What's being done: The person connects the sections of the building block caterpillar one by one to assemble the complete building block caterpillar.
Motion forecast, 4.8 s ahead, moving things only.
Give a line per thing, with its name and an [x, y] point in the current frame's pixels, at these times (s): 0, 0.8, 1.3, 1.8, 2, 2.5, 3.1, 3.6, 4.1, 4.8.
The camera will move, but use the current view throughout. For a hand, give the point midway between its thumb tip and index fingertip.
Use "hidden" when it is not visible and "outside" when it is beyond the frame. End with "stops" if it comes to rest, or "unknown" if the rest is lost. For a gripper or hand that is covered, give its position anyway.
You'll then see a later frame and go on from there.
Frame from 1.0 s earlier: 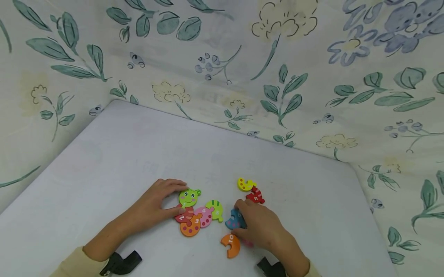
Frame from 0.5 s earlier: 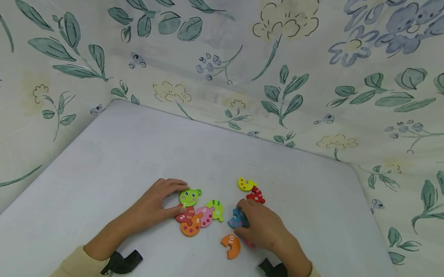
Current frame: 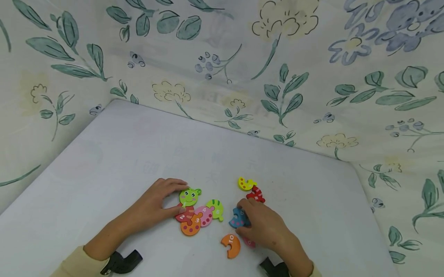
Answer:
blue caterpillar block: [239, 219] [247, 215] [234, 217] [235, 215] [226, 218] [223, 222] stops
yellow caterpillar block: [245, 184] [245, 184] [245, 184] [245, 184] [245, 184] [245, 184] [245, 184] [244, 184] [239, 192] [243, 225]
right hand: [231, 222] [239, 217] [228, 221] [229, 218] [220, 221] [216, 223] [216, 221] [239, 188] [233, 195] [233, 228]

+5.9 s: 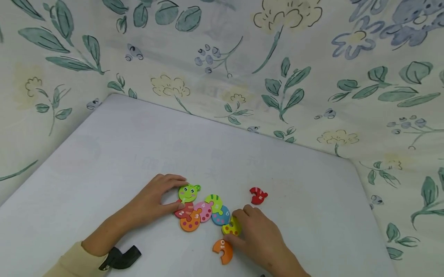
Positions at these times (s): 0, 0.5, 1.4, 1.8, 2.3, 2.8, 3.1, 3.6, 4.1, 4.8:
pink dotted caterpillar block: [259, 231] [259, 231] [259, 231] [258, 229] [258, 227] [255, 217] [252, 218] [240, 216] stops
right hand: [223, 231] [220, 230] [217, 260] [236, 247] [253, 228] [249, 220] [245, 222] [234, 220] stops

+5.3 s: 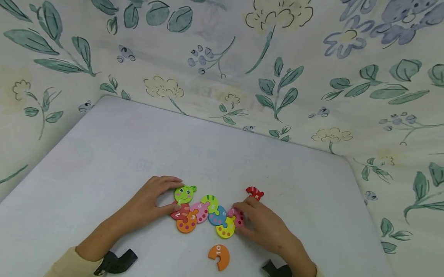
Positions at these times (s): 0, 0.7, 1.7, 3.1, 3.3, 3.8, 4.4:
red striped caterpillar block: [255, 193] [255, 193] [237, 218] stops
pink dotted caterpillar block: [237, 217] [261, 215] hidden [261, 210] stops
orange caterpillar tail block: [220, 256] [220, 256] [220, 256] [229, 243] [241, 233] [259, 231] [260, 235]
right hand: [230, 220] [254, 207] [229, 223] [222, 250] [235, 239] [251, 235] [251, 210]

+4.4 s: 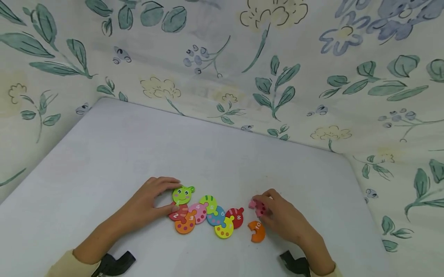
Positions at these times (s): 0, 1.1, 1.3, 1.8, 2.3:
pink dotted caterpillar block: [258, 207] [243, 210] stops
right hand: [250, 210] [236, 214] [240, 216] [251, 230] [251, 233]

